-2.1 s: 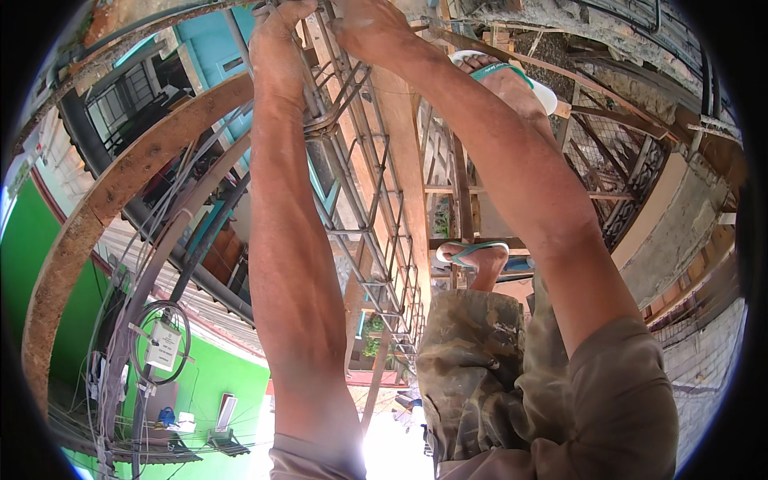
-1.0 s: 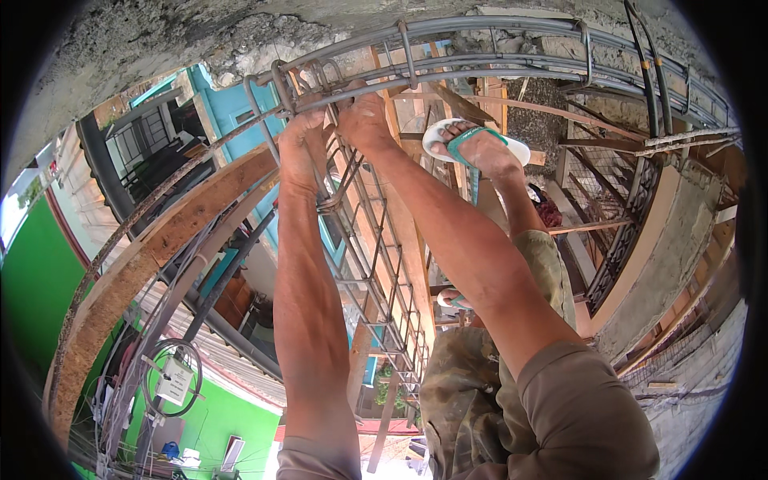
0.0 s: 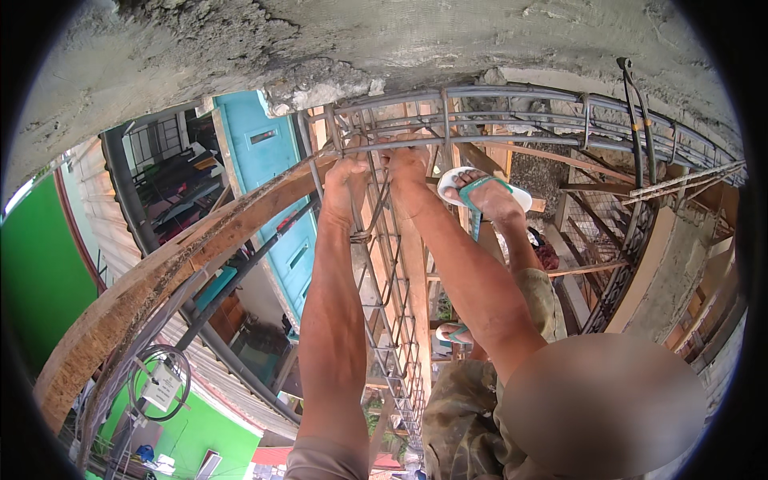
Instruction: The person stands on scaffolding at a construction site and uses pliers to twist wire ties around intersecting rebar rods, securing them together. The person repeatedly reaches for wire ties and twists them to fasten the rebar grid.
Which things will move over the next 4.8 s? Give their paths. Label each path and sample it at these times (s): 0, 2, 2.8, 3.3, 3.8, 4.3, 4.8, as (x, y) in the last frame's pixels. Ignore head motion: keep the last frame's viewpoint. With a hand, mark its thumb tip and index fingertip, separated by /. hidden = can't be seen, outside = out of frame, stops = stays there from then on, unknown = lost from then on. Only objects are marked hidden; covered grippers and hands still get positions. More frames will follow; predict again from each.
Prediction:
long black-handled pliers with orange bands: (637, 119) (538, 166) (434, 194) (424, 164) (424, 160) (430, 166) (420, 161)
left hand: (360, 163)/(369, 136) (358, 164)/(367, 140) (363, 160)/(368, 136) (366, 158)/(371, 154) (365, 159)/(369, 138) (429, 212)/(376, 186) (406, 181)/(386, 167)
right hand: (398, 140)/(392, 137) (541, 198)/(543, 188) (456, 221)/(443, 188) (433, 167)/(421, 138) (438, 163)/(424, 143) (434, 177)/(433, 172) (428, 174)/(429, 172)

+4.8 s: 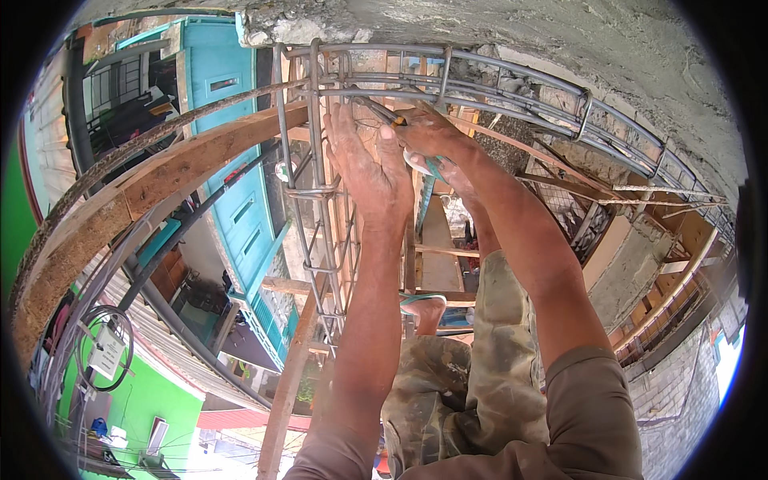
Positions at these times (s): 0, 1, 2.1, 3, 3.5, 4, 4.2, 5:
long black-handled pliers with orange bands: (394, 120) (400, 132) (408, 117) (406, 113) (416, 115) (406, 129) (398, 128) (402, 135)
left hand: (383, 135)/(363, 117) (397, 183)/(393, 173) (402, 189)/(402, 185) (402, 220)/(395, 217) (426, 235)/(425, 231) (434, 221)/(443, 200) (378, 147)/(398, 135) (390, 97)/(400, 100)
right hand: (400, 134)/(401, 133) (381, 126)/(399, 107) (389, 122)/(419, 104) (392, 119)/(424, 117) (395, 114)/(418, 123) (391, 118)/(402, 145) (384, 119)/(393, 146) (422, 171)/(423, 165)

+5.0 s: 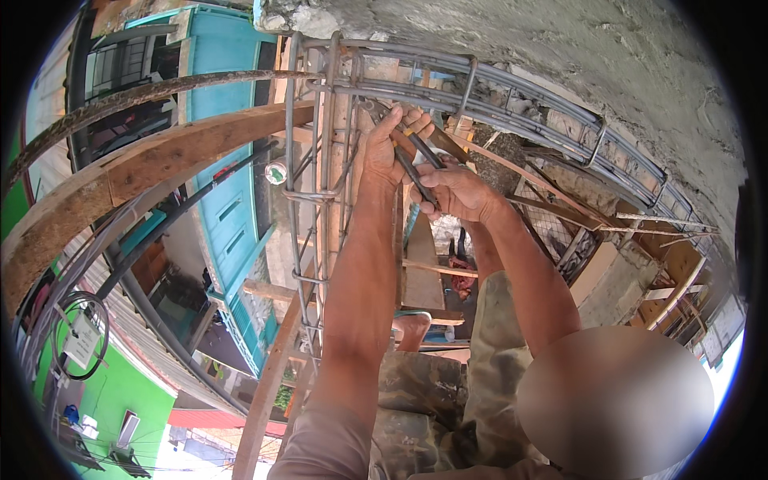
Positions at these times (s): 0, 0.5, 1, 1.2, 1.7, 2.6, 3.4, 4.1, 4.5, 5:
long black-handled pliers with orange bands: (406, 146) (403, 130) (415, 144) (408, 140) (407, 133) (405, 132) (403, 131) (402, 141) (396, 136) (397, 149)
left hand: (398, 105)/(407, 110) (409, 109)/(415, 117) (410, 106)/(414, 114) (410, 108)/(414, 124) (411, 110)/(416, 121) (397, 139)/(372, 129) (243, 63)/(249, 55) (403, 112)/(412, 123) (412, 114)/(413, 126) (393, 111)/(403, 121)
right hand: (423, 185)/(423, 179) (424, 173)/(434, 164) (479, 245)/(480, 213) (519, 277)/(523, 233) (420, 185)/(422, 174) (431, 169)/(446, 150) (419, 173)/(438, 143) (421, 172)/(417, 183) (427, 188)/(439, 174) (409, 189)/(410, 192)

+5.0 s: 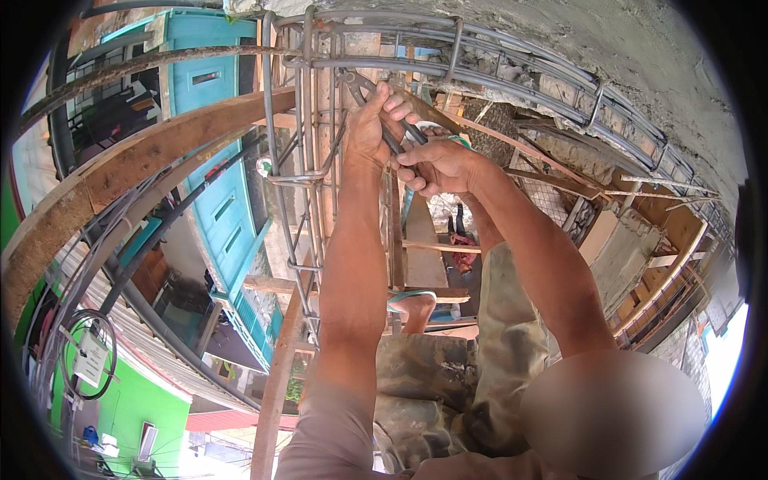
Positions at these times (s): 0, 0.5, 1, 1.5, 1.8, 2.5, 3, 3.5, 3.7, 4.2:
long black-handled pliers with orange bands: (386, 122) (390, 112) (393, 120) (389, 107) (390, 118) (390, 118) (385, 123) (394, 118) (390, 117) (432, 194)
left hand: (379, 83)/(391, 93) (401, 79)/(401, 90) (377, 75)/(385, 81) (380, 72)/(392, 82) (368, 72)/(381, 81) (377, 72)/(388, 80) (382, 78)/(391, 93) (374, 74)/(385, 75) (380, 76)/(387, 81) (383, 156)/(417, 139)
right hand: (402, 163)/(404, 166) (421, 149)/(430, 142) (414, 145)/(421, 148) (407, 153)/(416, 151) (402, 148)/(402, 156) (404, 149)/(407, 158) (403, 143)/(399, 160) (433, 124)/(416, 152) (415, 138)/(419, 133) (455, 238)/(460, 230)

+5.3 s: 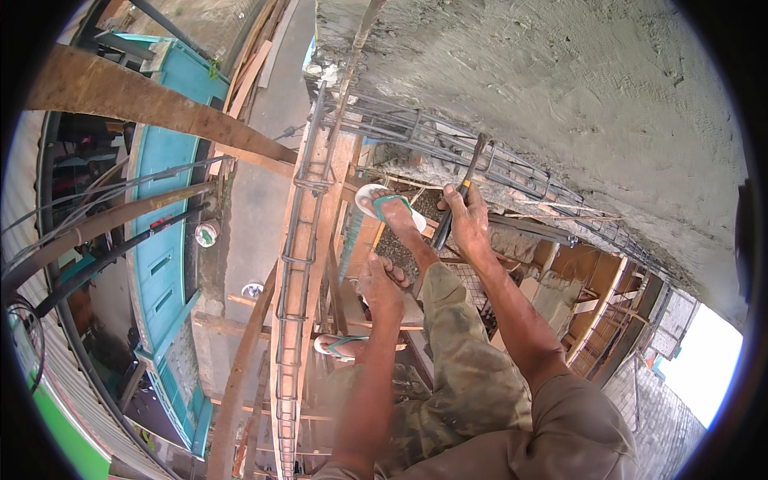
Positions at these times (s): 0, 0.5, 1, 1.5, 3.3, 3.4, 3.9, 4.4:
long black-handled pliers with orange bands: (463, 188) (481, 151) stops
left hand: (375, 253)/(390, 265) (375, 245)/(385, 238) (364, 182)/(368, 186) (328, 126)/(334, 113) (339, 144)/(336, 136) (341, 145)/(340, 137) (344, 132)/(338, 135) (331, 150)/(349, 144)
right hand: (454, 189)/(455, 197) (471, 171)/(489, 151) (387, 236)/(378, 220) (359, 158)/(354, 142) (353, 146)/(348, 151) (351, 133)/(348, 134) (339, 142)/(342, 136) (367, 142)/(353, 158)

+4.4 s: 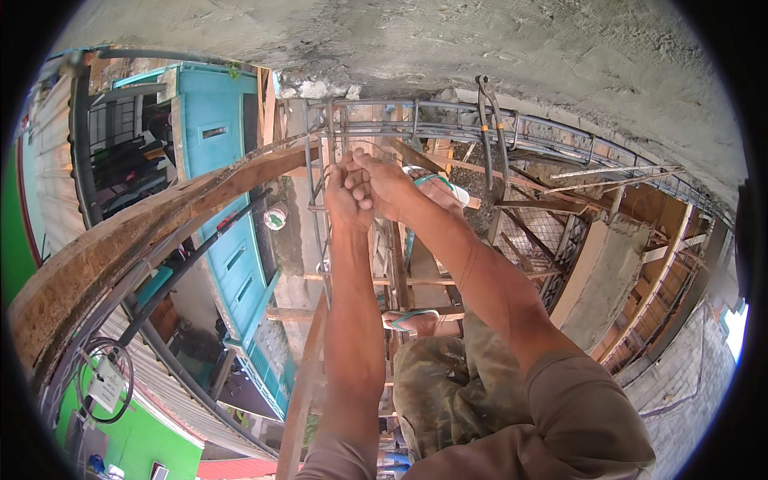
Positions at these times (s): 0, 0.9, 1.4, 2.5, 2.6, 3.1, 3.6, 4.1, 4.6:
long black-handled pliers with orange bands: (492, 128) (436, 166) (382, 170) (399, 160) (390, 172) (407, 142) (400, 148) (412, 122) (400, 114)
left hand: (330, 167)/(347, 155) (338, 138)/(343, 153) (340, 157)/(334, 154) (376, 120)/(385, 124) (366, 127)/(379, 128) (376, 115)/(393, 122) (367, 121)/(381, 125) (386, 97)/(402, 105) (377, 86)/(397, 91)
right hand: (361, 151)/(352, 172) (441, 206)/(439, 203) (409, 194)/(407, 192) (423, 191)/(423, 183) (414, 199)/(410, 192) (447, 167)/(443, 157) (490, 188)/(458, 122) (462, 155)/(453, 130) (435, 144)/(410, 112)

